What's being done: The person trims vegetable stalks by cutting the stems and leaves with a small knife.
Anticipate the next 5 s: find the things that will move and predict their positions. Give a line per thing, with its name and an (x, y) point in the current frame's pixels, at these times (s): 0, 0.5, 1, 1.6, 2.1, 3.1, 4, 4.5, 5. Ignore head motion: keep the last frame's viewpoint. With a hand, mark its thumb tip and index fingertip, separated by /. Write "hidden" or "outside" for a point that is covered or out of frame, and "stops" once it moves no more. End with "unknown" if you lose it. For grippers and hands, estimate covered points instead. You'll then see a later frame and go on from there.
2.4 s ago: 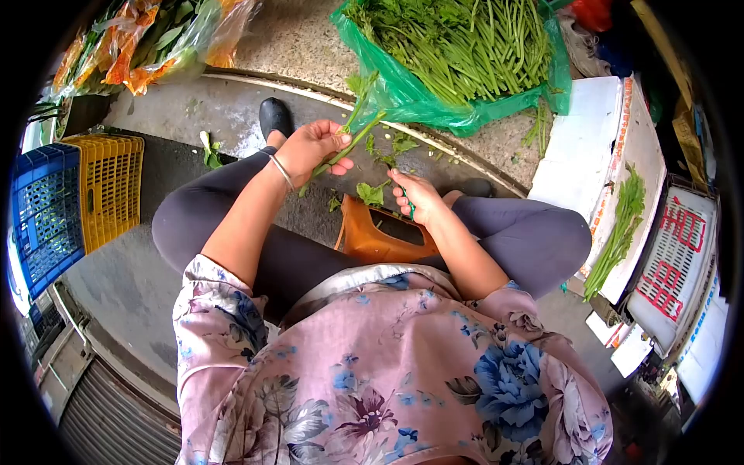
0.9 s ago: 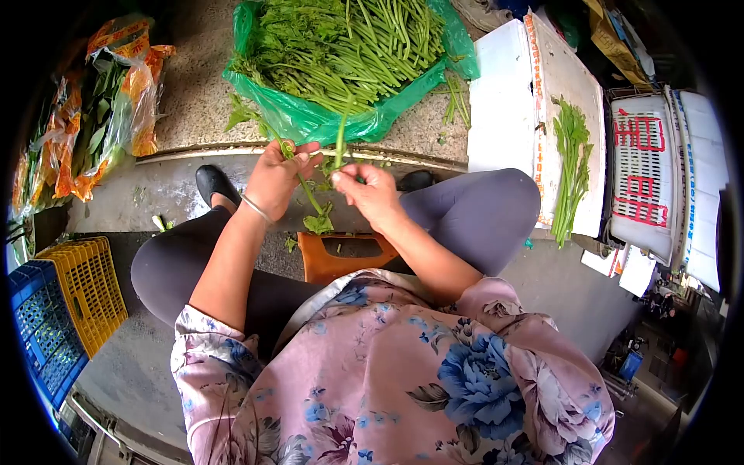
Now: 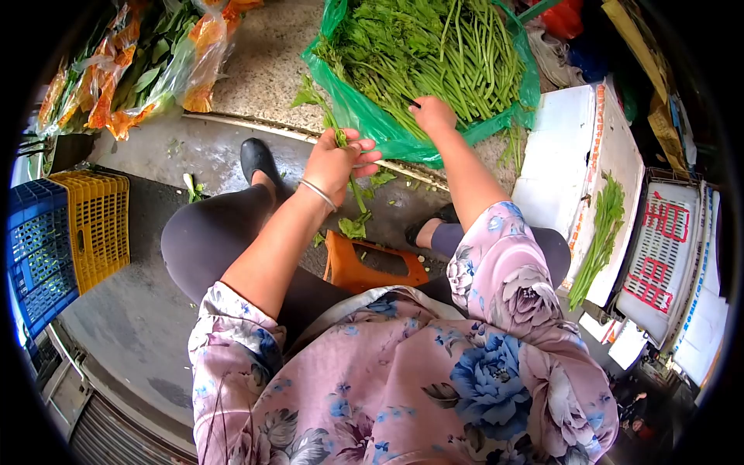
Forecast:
small green-handled knife: (416, 105) (416, 99) (442, 108) (402, 186) (392, 227) (457, 113) (407, 193) (401, 227) (369, 228)
bunch of leafy green stalks: (339, 137) (346, 137) (338, 130) (353, 154) (342, 155) (346, 139) (342, 153) (337, 163) (338, 154)
green vegetable stalk: hidden hidden (401, 120) (370, 182) (367, 173) hidden hidden hidden hidden
green vegetable stalk: hidden hidden hidden hidden hidden hidden (369, 161) (358, 186) (364, 168)
left hand: (357, 144)/(354, 135) (363, 145)/(361, 135) (364, 134)/(359, 129) (379, 175)/(370, 164) (372, 162)/(365, 154) (368, 137)/(369, 138) (376, 159)/(368, 153) (368, 174)/(358, 168) (374, 162)/(361, 155)
right hand: (412, 107)/(416, 105) (408, 105)/(414, 104) (428, 96)/(420, 96) (400, 165)/(385, 163) (378, 200)/(362, 200) (442, 111)/(446, 111) (402, 164)/(387, 162) (388, 207)/(382, 210) (367, 232)/(365, 228)

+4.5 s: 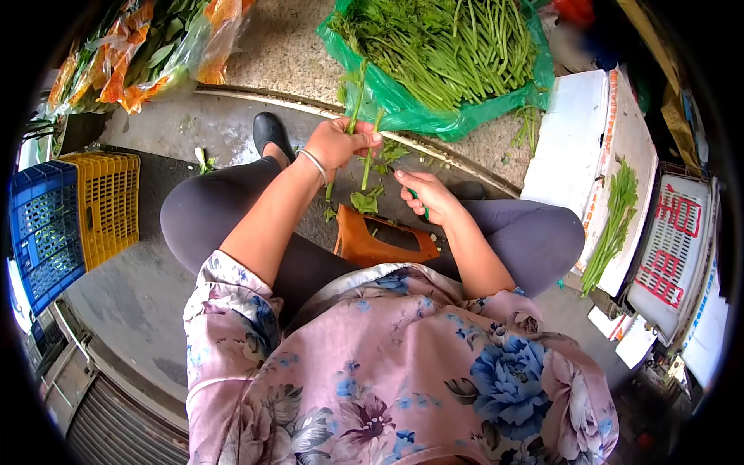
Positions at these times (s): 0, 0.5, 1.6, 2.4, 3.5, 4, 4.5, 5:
small green-handled knife: (414, 195) (381, 196) (445, 64) (415, 157) (412, 202) (526, 138) (417, 56) (414, 78)
bunch of leafy green stalks: (350, 126) (351, 116) (348, 97) (358, 129) (346, 113) (361, 101) (343, 95) (343, 86)
green vegetable stalk: (371, 149) (377, 131) hidden hidden hidden hidden hidden hidden
green vegetable stalk: hidden hidden hidden (374, 144) (375, 140) (519, 115) hidden hidden
left hand: (381, 137)/(371, 132) (387, 124)/(374, 119) (368, 92)/(374, 96) (380, 143)/(377, 138) (374, 116)/(368, 117) (389, 103)/(385, 101) (367, 92)/(367, 95) (373, 85)/(370, 83)
right hand: (400, 174)/(395, 179) (379, 199)/(377, 196) (431, 66)/(436, 67) (411, 129)/(396, 128) (398, 172)/(393, 186) (512, 128)/(511, 133) (410, 60)/(414, 58) (390, 71)/(395, 68)

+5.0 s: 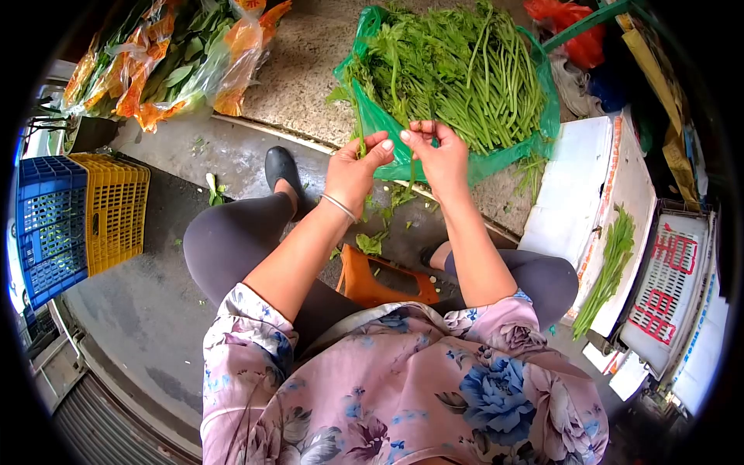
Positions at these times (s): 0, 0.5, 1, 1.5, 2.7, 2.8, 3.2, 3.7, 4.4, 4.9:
small green-handled knife: (428, 139) (407, 189) (416, 239) hidden (425, 176) (415, 189) (401, 161) (384, 154) (392, 178) (407, 163)
bunch of leafy green stalks: (360, 143) (364, 162) (355, 164) (328, 148) (368, 158) (365, 161) (346, 171) (337, 179) (330, 181) (328, 180)
leafy green stalk: (407, 126) (389, 175) (378, 190) (357, 157) hidden hidden hidden hidden hidden hidden
leafy green stalk: hidden hidden hidden hidden (400, 173) (391, 176) (363, 199) (355, 203) (348, 203) (346, 207)
left hand: (389, 145)/(386, 141) (389, 167)/(388, 167) (380, 161)/(379, 164) (349, 138)/(348, 141) (395, 163)/(393, 157) (396, 167)/(391, 162) (377, 185)/(367, 176) (366, 190)/(358, 182) (358, 194)/(350, 189) (358, 188)/(350, 182)
right hand: (406, 132)/(410, 128) (408, 170)/(397, 160) (400, 219)/(389, 219) (379, 248)/(379, 242) (407, 176)/(405, 177) (397, 186)/(396, 189) (401, 168)/(396, 153) (378, 164)/(389, 147) (393, 188)/(394, 174) (405, 164)/(410, 147)

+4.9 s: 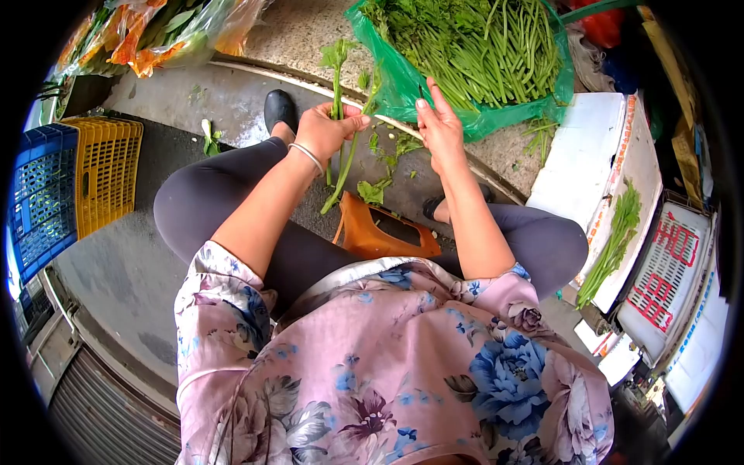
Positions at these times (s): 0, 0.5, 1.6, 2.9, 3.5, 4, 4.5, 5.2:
small green-handled knife: (422, 99) (385, 205) (473, 74) (387, 132) (384, 143) (393, 144) (417, 141) (401, 123)
bunch of leafy green stalks: (336, 110) (331, 103) (367, 83) (338, 106) (330, 111) (334, 114) (342, 120) (346, 124)
leafy green stalk: hidden hidden (452, 76) (365, 106) (354, 113) (356, 122) (366, 117) (373, 123)
left hand: (369, 119)/(360, 114) (362, 103)/(355, 101) (396, 81)/(389, 82) (369, 112)/(362, 102) (358, 117)/(350, 110) (360, 124)/(354, 118) (364, 126)/(360, 123) (366, 134)/(361, 130)
right hand: (422, 98)/(426, 84) (360, 191)/(352, 199) (453, 68)/(455, 74) (387, 94)/(375, 90) (385, 118)/(381, 113) (392, 103)/(380, 103) (423, 117)/(403, 112) (400, 123)/(398, 117)

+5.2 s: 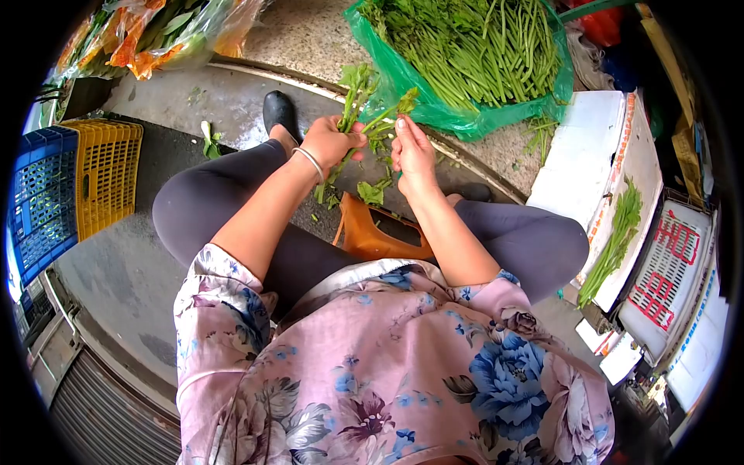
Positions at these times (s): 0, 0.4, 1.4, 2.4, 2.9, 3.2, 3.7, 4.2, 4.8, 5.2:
small green-handled knife: (400, 123) (400, 133) hidden hidden hidden (430, 50) (504, 37) (426, 92) (403, 170) (370, 195)
bunch of leafy green stalks: (345, 124) (347, 129) (342, 117) (365, 101) (347, 80) (348, 83) (348, 84) (346, 106) (313, 120) (322, 115)
leafy green stalk: hidden hidden hidden hidden hidden hidden (452, 40) (382, 90) (333, 130) (345, 130)
left hand: (365, 135)/(360, 131) (367, 141)/(361, 134) (368, 130)/(356, 122) (385, 99)/(376, 97) (373, 76)/(370, 83) (375, 77)/(373, 84) (372, 75)/(370, 79) (377, 109)/(366, 103) (339, 117)/(336, 119) (349, 118)/(340, 116)
right hand: (399, 123)/(397, 118) (403, 139)/(410, 130) (369, 175)/(361, 176) (533, 135)/(532, 137) (420, 54)/(425, 55) (419, 56)/(422, 53) (498, 16)/(491, 13) (401, 84)/(399, 80) (385, 137)/(377, 142) (362, 190)/(353, 194)

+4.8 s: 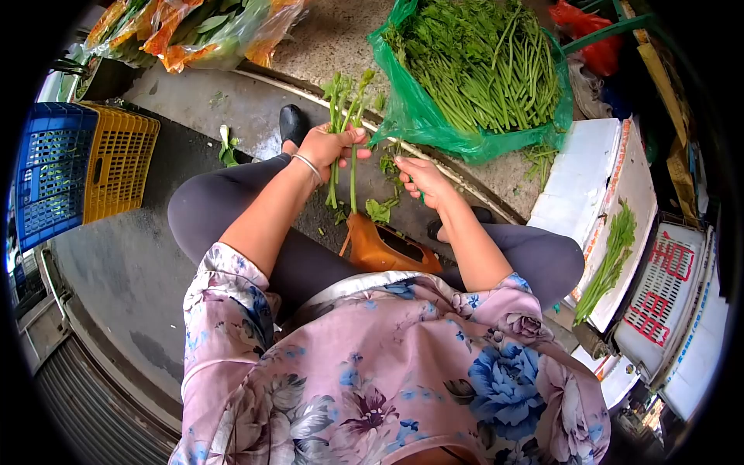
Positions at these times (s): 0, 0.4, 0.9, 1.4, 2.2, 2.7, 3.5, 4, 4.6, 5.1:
small green-handled knife: (414, 186) (383, 205) hidden hidden hidden (443, 109) (445, 99) (446, 92) (442, 93) hidden
bunch of leafy green stalks: (337, 130) (346, 127) (378, 115) (388, 103) (378, 99) (384, 111) (361, 122) (366, 126) (372, 126) (361, 116)
leafy green stalk: (355, 142) (366, 143) (399, 128) hidden hidden hidden hidden hidden hidden hidden
leafy green stalk: hidden hidden hidden hidden (472, 80) (413, 125) (384, 126) (396, 123) (394, 133) (380, 127)
left hand: (362, 130)/(358, 132) (370, 132)/(362, 130) (404, 119)/(395, 117) (414, 100)/(407, 104) (401, 94)/(397, 97) (414, 121)/(409, 110) (383, 127)/(385, 122) (386, 134)/(389, 129) (390, 136)/(396, 135) (382, 119)/(389, 117)
right hand: (400, 154)/(391, 159) (377, 199)/(367, 204) (407, 173)/(402, 178) (532, 153)/(531, 157) (471, 71)/(472, 75) (424, 100)/(423, 103) (426, 110)/(426, 118) (430, 79)/(429, 88) (441, 95)/(447, 91) (415, 157)/(421, 168)

